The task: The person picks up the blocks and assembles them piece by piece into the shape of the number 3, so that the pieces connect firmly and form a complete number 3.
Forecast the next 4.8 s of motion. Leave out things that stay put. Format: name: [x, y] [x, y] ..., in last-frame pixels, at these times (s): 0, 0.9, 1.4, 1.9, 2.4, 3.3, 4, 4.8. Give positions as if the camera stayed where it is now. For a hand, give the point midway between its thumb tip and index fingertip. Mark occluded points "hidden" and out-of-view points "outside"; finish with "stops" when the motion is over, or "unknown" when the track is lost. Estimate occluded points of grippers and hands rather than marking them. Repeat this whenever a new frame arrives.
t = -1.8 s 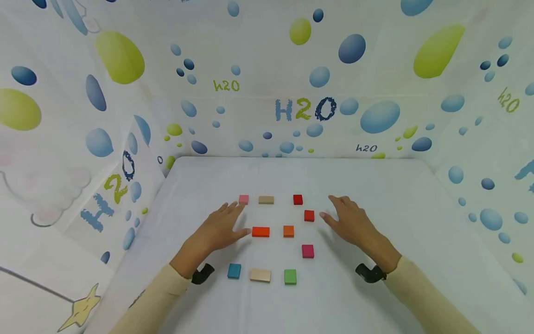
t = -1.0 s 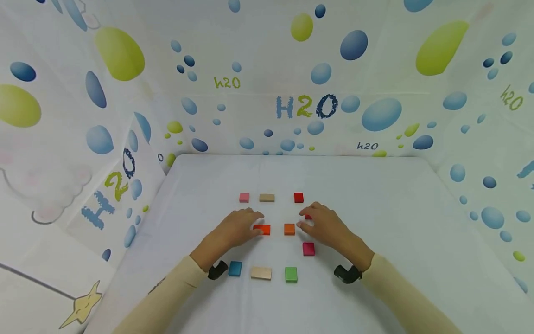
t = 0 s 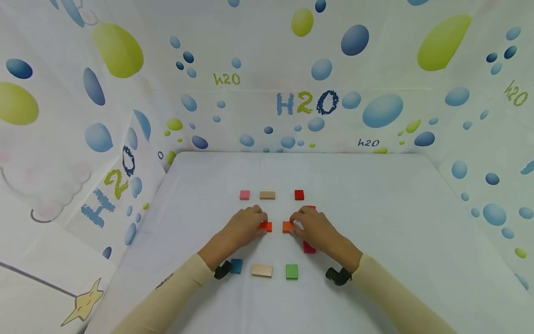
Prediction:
red square block: [310, 209] [310, 209] [310, 209] [310, 209] [310, 209] [310, 212] [307, 211] [293, 215]
right hand: [284, 228] [279, 228] [278, 227] [278, 227] [295, 210] [305, 209] [301, 210] [287, 214]

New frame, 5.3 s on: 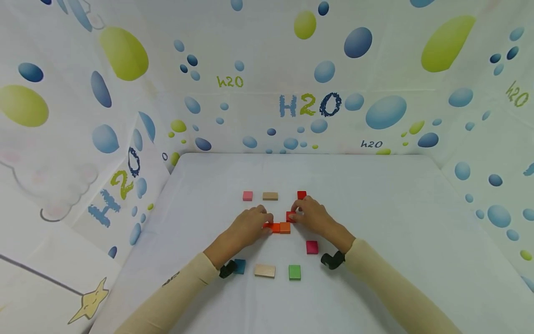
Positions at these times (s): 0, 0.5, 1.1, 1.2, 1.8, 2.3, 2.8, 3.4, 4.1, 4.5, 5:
right hand: [283, 216] [281, 216] [281, 217] [281, 216] [282, 216] [281, 218] [280, 220] [280, 221] [282, 215] [298, 191] [297, 193]

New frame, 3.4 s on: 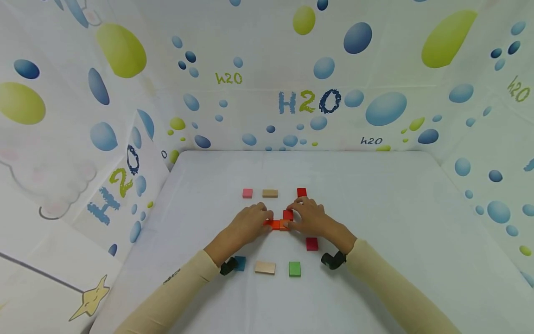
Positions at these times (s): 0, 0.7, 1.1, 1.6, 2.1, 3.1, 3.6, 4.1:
dark red square block: [302, 192] [302, 192] [302, 192] [300, 193] [297, 194] [286, 202] stops
right hand: [279, 218] [281, 213] [298, 189] [297, 190] [295, 191] [282, 199] stops

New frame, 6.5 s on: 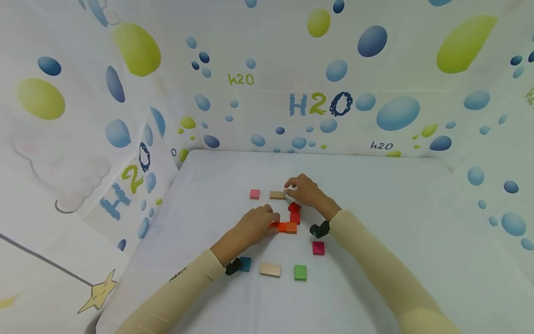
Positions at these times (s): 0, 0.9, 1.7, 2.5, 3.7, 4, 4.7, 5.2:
right hand: [279, 191] [274, 194] [276, 200] [276, 203] [276, 203] [277, 201] [264, 194] [250, 189]

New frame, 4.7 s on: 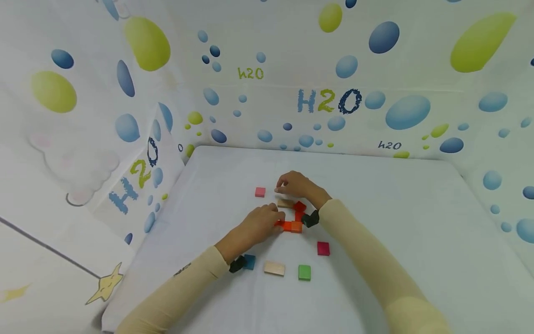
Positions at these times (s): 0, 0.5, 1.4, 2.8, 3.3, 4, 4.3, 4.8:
light pink square block: [260, 192] [260, 189] [264, 190] [270, 197] stops
right hand: [270, 190] [256, 185] [259, 189] [266, 196] stops

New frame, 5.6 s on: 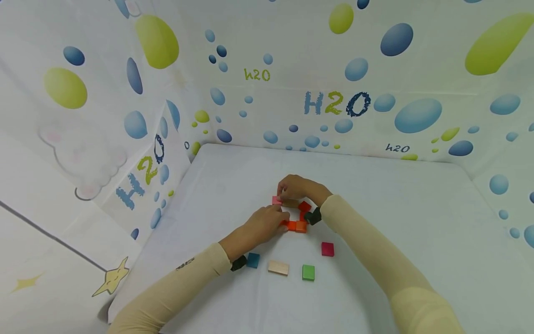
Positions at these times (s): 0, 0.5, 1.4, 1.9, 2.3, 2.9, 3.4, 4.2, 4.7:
magenta square block: [327, 249] [327, 249] [327, 249] [327, 249] [327, 249] [327, 249] [318, 246] [308, 239] [307, 239]
right hand: [273, 199] [273, 199] [296, 194] [314, 215] [323, 240] [324, 252] [316, 248] [307, 241] [305, 240]

